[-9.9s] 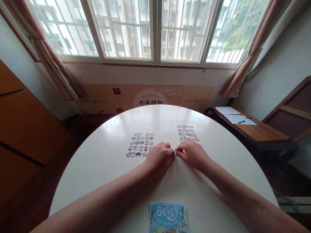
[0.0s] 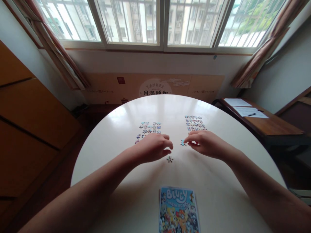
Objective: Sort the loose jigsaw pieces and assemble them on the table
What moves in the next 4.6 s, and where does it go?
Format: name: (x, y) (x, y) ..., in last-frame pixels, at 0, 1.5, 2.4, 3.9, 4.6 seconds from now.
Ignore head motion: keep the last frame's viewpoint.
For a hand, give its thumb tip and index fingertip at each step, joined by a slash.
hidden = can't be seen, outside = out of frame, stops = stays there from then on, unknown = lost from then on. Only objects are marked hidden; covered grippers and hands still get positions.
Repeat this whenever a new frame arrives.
light blue jigsaw piece: (183, 142) (182, 141) (183, 141) (184, 135) (184, 135)
blue patterned jigsaw piece: (184, 144) (182, 144) (183, 143) (185, 137) (185, 137)
multicolored jigsaw piece: (170, 159) (181, 150) (184, 147) (186, 140) (186, 140)
left hand: (169, 153)/(171, 152) (178, 151)/(178, 151) (182, 148)/(180, 149) (181, 156)/(173, 158) (183, 158)/(173, 159)
right hand: (191, 144)/(184, 146) (186, 144)/(183, 147) (186, 144)/(184, 147) (192, 136)/(189, 135) (190, 137)/(188, 137)

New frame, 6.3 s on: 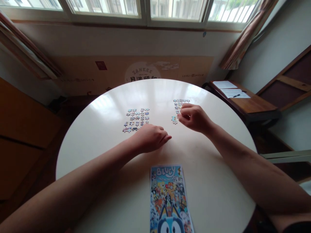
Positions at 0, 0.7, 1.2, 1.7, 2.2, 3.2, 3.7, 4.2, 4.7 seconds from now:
dark patterned jigsaw piece: (142, 124) (142, 124) (142, 124) (142, 124) (142, 124) (142, 124) (139, 124) (139, 116) (158, 132)
left hand: (170, 136)/(162, 141) (118, 105)/(124, 110) (119, 110)/(127, 112) (118, 107)/(125, 111) (118, 108)/(126, 111) (140, 120)/(140, 120) (140, 120)/(140, 119) (140, 116)/(139, 118) (160, 131)/(161, 132)
right hand: (180, 115)/(190, 122) (167, 132)/(180, 139) (167, 136)/(181, 142) (163, 148)/(178, 152) (159, 149)/(150, 149) (154, 150)/(150, 151) (154, 150)/(149, 152) (153, 152)/(148, 155) (174, 121)/(171, 123)

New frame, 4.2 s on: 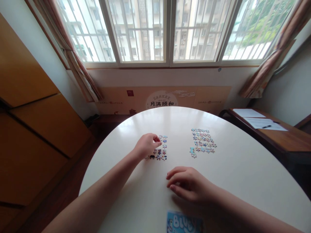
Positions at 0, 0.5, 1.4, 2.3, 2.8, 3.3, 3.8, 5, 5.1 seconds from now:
dark patterned jigsaw piece: (160, 143) (179, 165) (188, 174) (197, 163) (196, 157) (195, 156) (195, 156) stops
left hand: (161, 143)/(159, 144) (180, 164)/(182, 165) (184, 175)/(184, 175) (191, 164)/(193, 164) (192, 156)/(193, 157) (192, 156)/(194, 158) (192, 157)/(191, 160) (146, 140)/(137, 145) (150, 141)/(139, 147)
right hand: (173, 189)/(168, 192) (196, 155)/(193, 157) (200, 154)/(195, 154) (198, 154)/(193, 156) stops

